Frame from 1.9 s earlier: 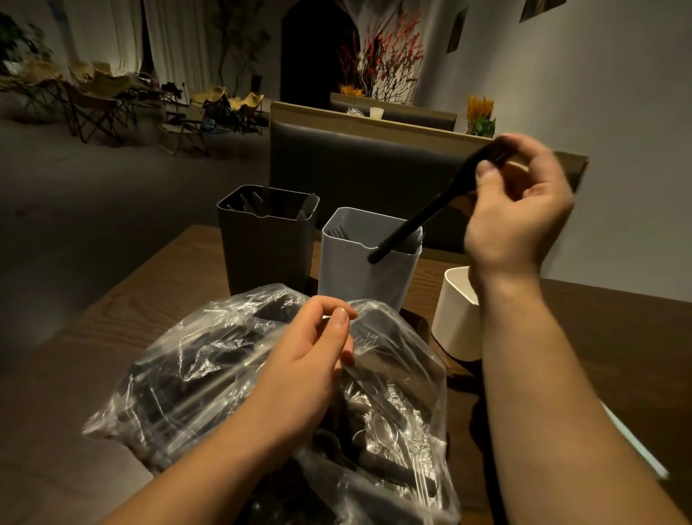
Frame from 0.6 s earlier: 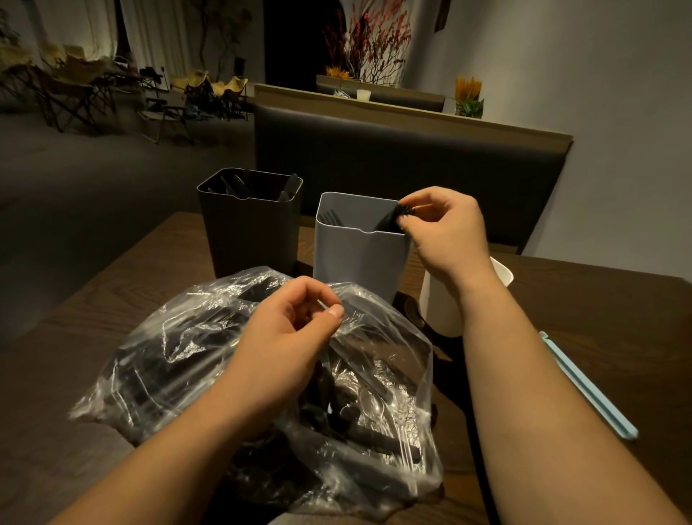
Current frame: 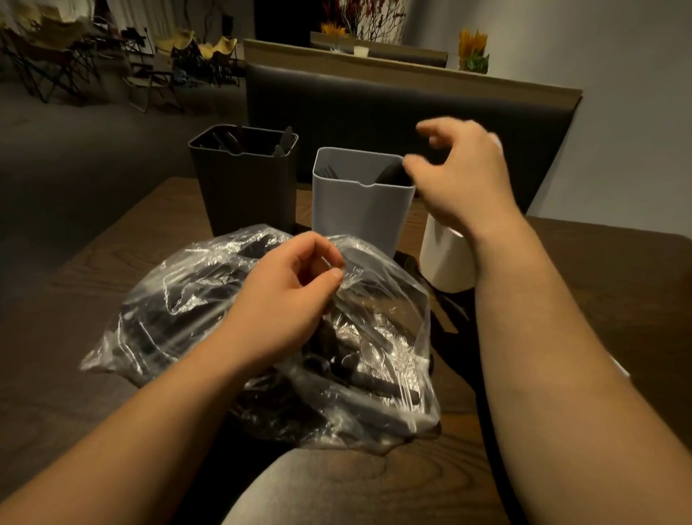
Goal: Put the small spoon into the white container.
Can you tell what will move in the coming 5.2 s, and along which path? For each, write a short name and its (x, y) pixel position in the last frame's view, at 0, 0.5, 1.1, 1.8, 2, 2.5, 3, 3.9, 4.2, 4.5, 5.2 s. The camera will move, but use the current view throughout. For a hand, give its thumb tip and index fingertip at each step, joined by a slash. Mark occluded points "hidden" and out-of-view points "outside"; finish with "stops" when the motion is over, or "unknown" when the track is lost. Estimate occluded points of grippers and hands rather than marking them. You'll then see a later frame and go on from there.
clear plastic bag of cutlery: (276, 341) (276, 341) (263, 334) (264, 334) (264, 332) (265, 328) (267, 328) (254, 327) stops
small clear plastic spoons: hidden hidden hidden hidden hidden (384, 330) (399, 315) (357, 284) (363, 287) (392, 282) (410, 300)
left hand: (342, 268)/(348, 268) (348, 346)/(347, 306) (336, 357)/(329, 337) (339, 389)/(341, 369) (335, 390)/(335, 372) (344, 336)/(356, 319) (379, 358)/(363, 349) (357, 269)/(357, 276) (356, 263)/(361, 277) (353, 272)/(375, 266) (382, 302)/(372, 293)
right hand: (411, 151)/(417, 118) (362, 351)/(363, 305) (381, 378)/(381, 341) (369, 351)/(381, 340) (370, 364)/(394, 356) (392, 333)/(404, 343) (391, 307)/(402, 333) (356, 308)/(354, 313) (358, 291)/(351, 285) (375, 290)/(375, 297) (387, 307)/(366, 309)

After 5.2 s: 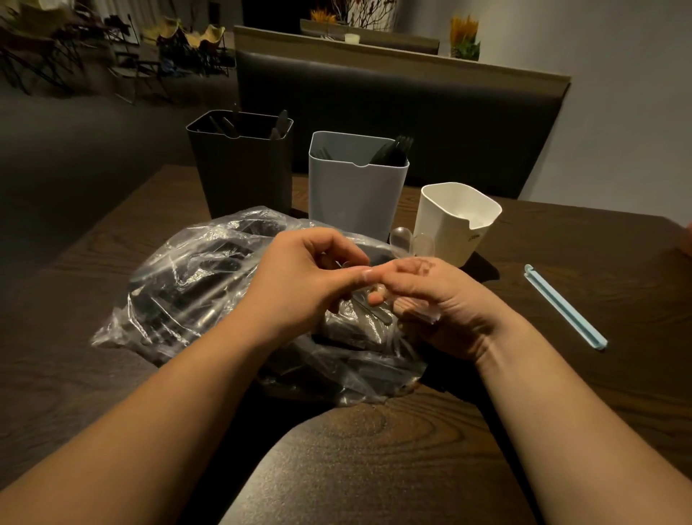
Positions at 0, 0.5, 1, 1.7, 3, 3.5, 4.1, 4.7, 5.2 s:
small clear plastic spoons: (402, 271) (398, 267) (384, 262) (381, 267) (376, 281) (377, 286) (371, 283) (356, 281) (389, 255)
left hand: (376, 273)/(367, 266) (377, 263)/(385, 232) (353, 239)/(358, 211) (356, 246)/(356, 223) (369, 262)/(374, 237) (366, 261)/(373, 235) (367, 265)/(379, 244) (370, 251)/(371, 245) (379, 258)/(386, 257)
right hand: (381, 277)/(362, 281) (381, 266)/(372, 280) (376, 246)/(363, 264) (366, 259)/(366, 267) (371, 257)/(371, 270) (369, 269)/(370, 264) (371, 269)/(377, 267) (372, 257)/(375, 234) (405, 233)/(412, 217)

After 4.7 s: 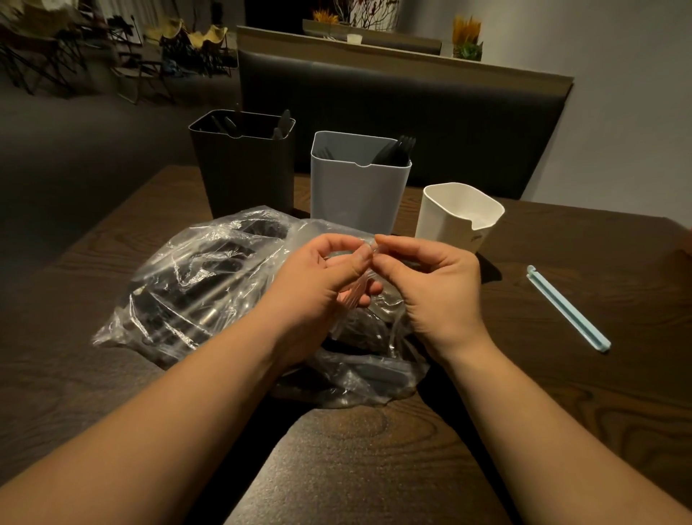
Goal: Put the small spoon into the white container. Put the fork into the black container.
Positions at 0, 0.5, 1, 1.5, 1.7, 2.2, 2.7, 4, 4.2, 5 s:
small clear plastic spoons: (358, 281) (391, 255) (453, 175) (486, 173) (487, 192) hidden hidden hidden hidden hidden
left hand: (373, 251)/(373, 245) (381, 258)/(388, 257) (438, 188)/(445, 187) (452, 184)/(456, 168) (443, 218)/(459, 204) (449, 232)/(462, 204) (338, 271)/(353, 273) (311, 365)/(298, 328) (314, 389)/(312, 350) (325, 368)/(322, 320)
right hand: (374, 257)/(377, 234) (407, 233)/(415, 217) (475, 149)/(478, 130) (518, 136)/(518, 126) (510, 155)/(505, 147) (471, 203)/(471, 209) (404, 238)/(385, 239) (343, 325)/(342, 299) (341, 310)/(341, 289) (353, 316)/(352, 306)

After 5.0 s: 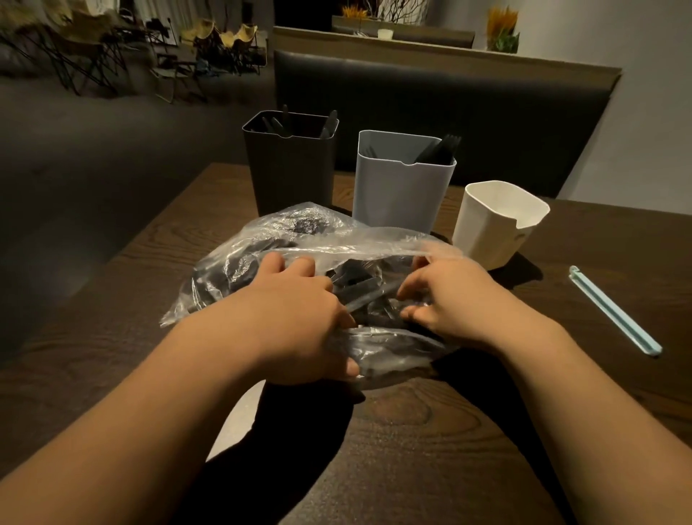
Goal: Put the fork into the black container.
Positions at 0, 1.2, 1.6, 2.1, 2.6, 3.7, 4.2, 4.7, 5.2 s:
clear plastic bag of cutlery: (316, 294) (323, 298) (324, 293) (317, 295) (321, 295) (356, 255) (332, 257) (320, 261) (343, 255)
bundle of black plastic cutlery: hidden hidden hidden hidden hidden (431, 258) (435, 220) (443, 230) (501, 253)
left hand: (374, 358)/(367, 313) (353, 378)/(364, 348) (346, 350)/(336, 328) (319, 333)/(291, 297) (326, 331)/(314, 295) (366, 154)/(346, 217) (375, 245)/(345, 266) (375, 251)/(361, 231) (428, 218)/(420, 198)
right hand: (395, 311)/(394, 301) (390, 304)/(366, 278) (312, 307)/(291, 281) (309, 314)/(273, 262) (289, 335)/(278, 300) (381, 294)/(365, 272) (447, 246)/(433, 238) (451, 263)/(436, 249) (507, 302)/(478, 283)

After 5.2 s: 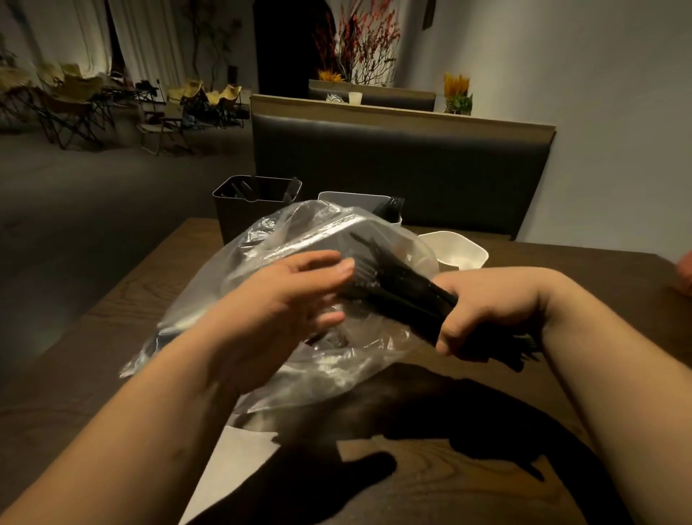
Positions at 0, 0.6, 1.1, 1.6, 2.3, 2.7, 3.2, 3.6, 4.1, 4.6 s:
clear plastic bag of cutlery: (287, 314) (253, 328) (253, 328) (253, 328) (254, 330) (244, 322) (267, 316) (267, 317) (260, 319) (260, 318)
bundle of black plastic cutlery: (432, 303) (389, 213) (360, 264) (346, 291) (295, 273) (276, 273) (281, 278) (282, 276) (286, 278) (290, 280)
black plastic fork: hidden hidden hidden hidden hidden (310, 250) (416, 162) (373, 211) hidden hidden
left hand: (356, 280)/(359, 259) (304, 269)/(339, 289) (380, 298)/(371, 256) (380, 317)/(377, 297) (324, 261)/(343, 272) (309, 265)/(323, 275) (313, 268)/(324, 274) (319, 271)/(325, 274) (328, 283)/(337, 284) (332, 290)/(332, 291)
right hand: (438, 347)/(417, 330) (348, 233)/(351, 218) (355, 303)/(355, 291) (331, 325)/(330, 325) (315, 305)/(341, 283) (304, 222)/(301, 218) (458, 126)/(483, 117) (380, 202)/(381, 194) (292, 218)/(301, 211) (320, 230)/(320, 223)

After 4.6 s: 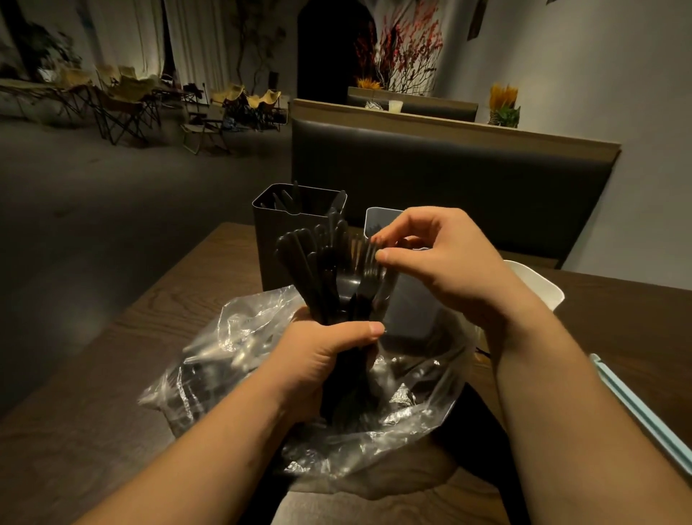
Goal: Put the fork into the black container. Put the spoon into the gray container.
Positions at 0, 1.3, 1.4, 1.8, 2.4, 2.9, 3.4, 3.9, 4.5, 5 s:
clear plastic bag of cutlery: (314, 384) (328, 377) (327, 379) (304, 377) (276, 378) (263, 377) (278, 366) (262, 366) (268, 372) (277, 384)
bundle of black plastic cutlery: (339, 316) (324, 308) (323, 310) (289, 300) (264, 300) (257, 297) (279, 298) (282, 294) (281, 292) (271, 296)
black plastic fork: (370, 290) (444, 227) (438, 233) hidden hidden hidden hidden hidden hidden hidden
black plastic knife: hidden (354, 308) (353, 308) (318, 277) (293, 264) (303, 263) (363, 151) (316, 189) hidden hidden
left hand: (390, 334)/(390, 336) (367, 307)/(363, 292) (368, 306)/(366, 292) (333, 271)/(335, 266) (298, 255)/(284, 257) (286, 251)/(277, 253) (316, 260)/(305, 293) (324, 268)/(306, 302) (303, 256)/(312, 285) (285, 250)/(299, 296)
right hand: (374, 256)/(376, 248) (476, 200)/(471, 193) (463, 213)/(459, 211) (336, 308)/(371, 299) (317, 296)/(327, 255) (309, 274)/(303, 252) (391, 127)/(408, 105) (315, 176)/(321, 154) (321, 192)/(324, 168) (296, 358)/(317, 351)

